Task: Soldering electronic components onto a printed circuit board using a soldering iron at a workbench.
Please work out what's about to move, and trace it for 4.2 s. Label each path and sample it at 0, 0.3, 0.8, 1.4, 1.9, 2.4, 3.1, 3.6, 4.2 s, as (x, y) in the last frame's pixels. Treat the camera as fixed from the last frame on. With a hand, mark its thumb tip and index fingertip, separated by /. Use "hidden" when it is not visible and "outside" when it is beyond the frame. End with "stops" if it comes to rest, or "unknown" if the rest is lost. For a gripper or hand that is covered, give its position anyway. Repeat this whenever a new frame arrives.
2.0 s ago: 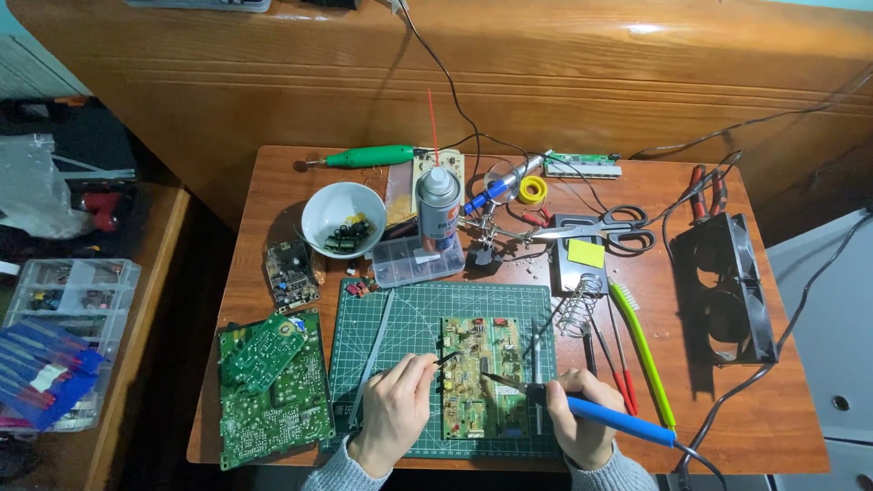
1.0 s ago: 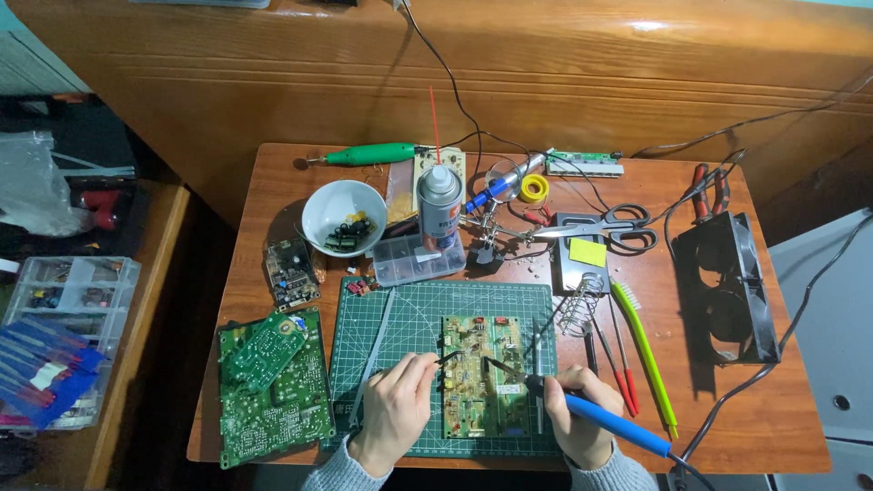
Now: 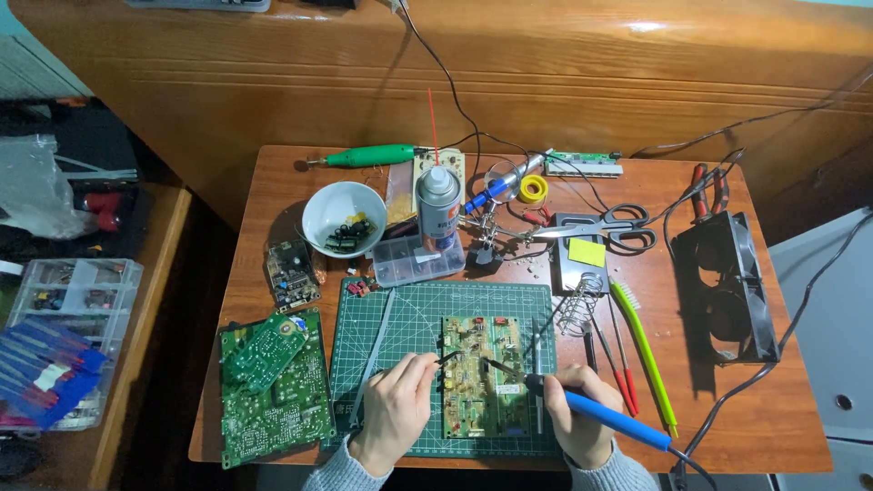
right hand: (549, 375)/(550, 389) (546, 375)/(548, 387) (545, 377)/(549, 393) (551, 380)/(561, 402) (550, 382)/(561, 403) (549, 376)/(556, 395) (553, 383)/(560, 401) stops

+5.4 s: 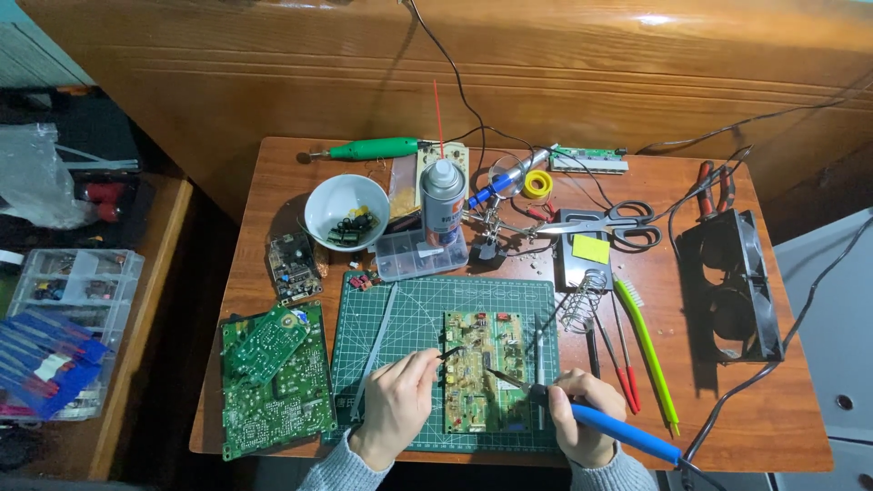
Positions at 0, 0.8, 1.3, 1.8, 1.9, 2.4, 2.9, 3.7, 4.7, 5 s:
blue-handled soldering iron: (591, 416) (595, 417) (590, 411) (577, 374) (578, 367) (576, 373) (555, 346) (504, 355) (584, 373) (586, 374)
black tweezers: (443, 355) (442, 352) (433, 338) (437, 333) (438, 333) (440, 332) (429, 326) hidden (463, 362) (469, 368)
left hand: (435, 361)/(439, 355) (434, 360)/(437, 352) (429, 342)/(427, 339) (430, 337)/(430, 334) (431, 337)/(430, 329) (428, 334)/(430, 332) (422, 326)/(421, 327) (420, 326)/(417, 328) (457, 365)/(455, 362) (463, 371)/(462, 367)
right hand: (554, 385)/(558, 402) (561, 386)/(564, 400) (548, 373)/(551, 386) (536, 341)/(539, 354) (543, 337)/(543, 348) (536, 343)/(538, 356) (532, 345)/(532, 316) (487, 355)/(476, 327) (556, 354)/(548, 341) (558, 355)/(548, 345)

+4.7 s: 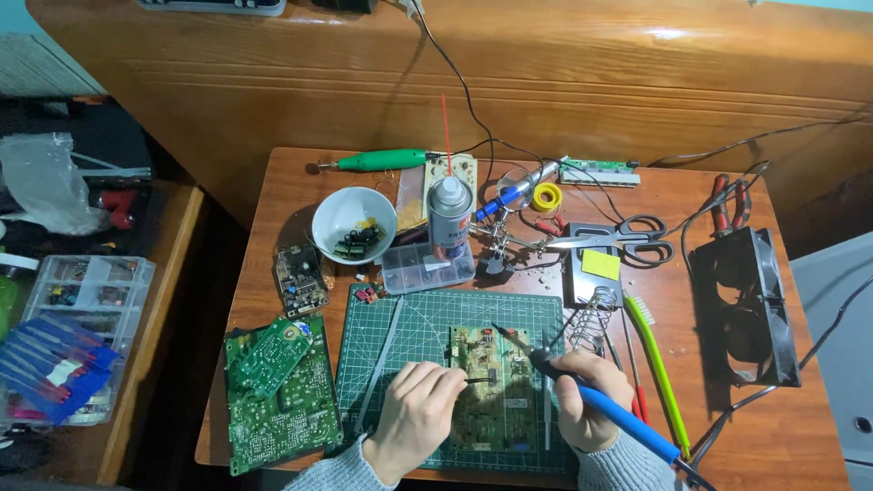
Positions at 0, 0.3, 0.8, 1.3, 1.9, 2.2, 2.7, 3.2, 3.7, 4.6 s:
blue-handled soldering iron: (593, 398) (595, 400) (597, 409) (584, 401) (573, 415) (558, 412) (550, 410) stops
black tweezers: (469, 381) (476, 387) (475, 389) (443, 356) stops
left hand: (463, 383)/(462, 381) (469, 390)/(469, 386) (467, 391)/(467, 390) (435, 361)/(435, 355) (431, 363)/(437, 350) stops
right hand: (565, 377)/(557, 362) (567, 380)/(557, 368) (577, 396)/(558, 378) (560, 383)/(561, 369) (542, 390)/(541, 397) (531, 390)/(531, 399) (521, 388)/(522, 397) stops

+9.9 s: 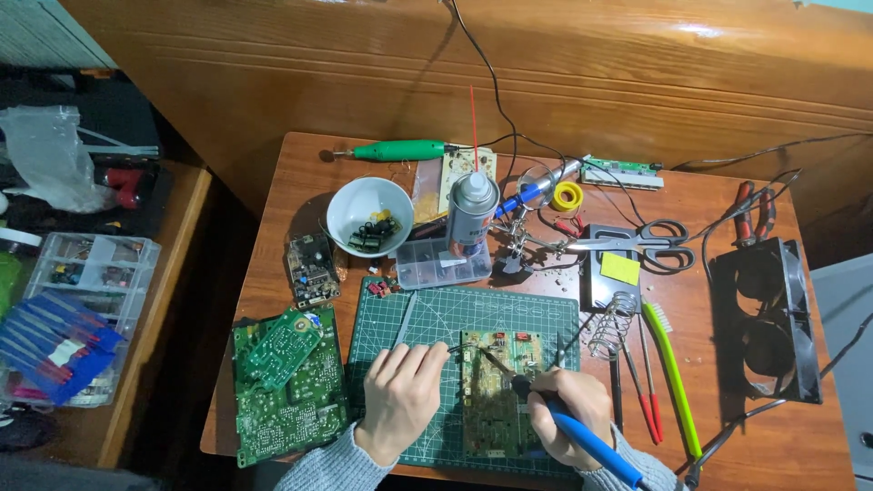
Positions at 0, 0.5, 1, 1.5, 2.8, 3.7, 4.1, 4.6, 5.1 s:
blue-handled soldering iron: (562, 419) (560, 420) (560, 421) (559, 421) (554, 424) (553, 423) (554, 423) (547, 425) (545, 427)
right hand: (533, 394)/(531, 398) (533, 401)/(531, 401) (532, 401)/(530, 404) (532, 400)/(530, 403) (527, 400)/(529, 405) (525, 403)/(528, 403) (527, 406)/(531, 407) (519, 415)/(526, 414) (521, 414)/(523, 413)

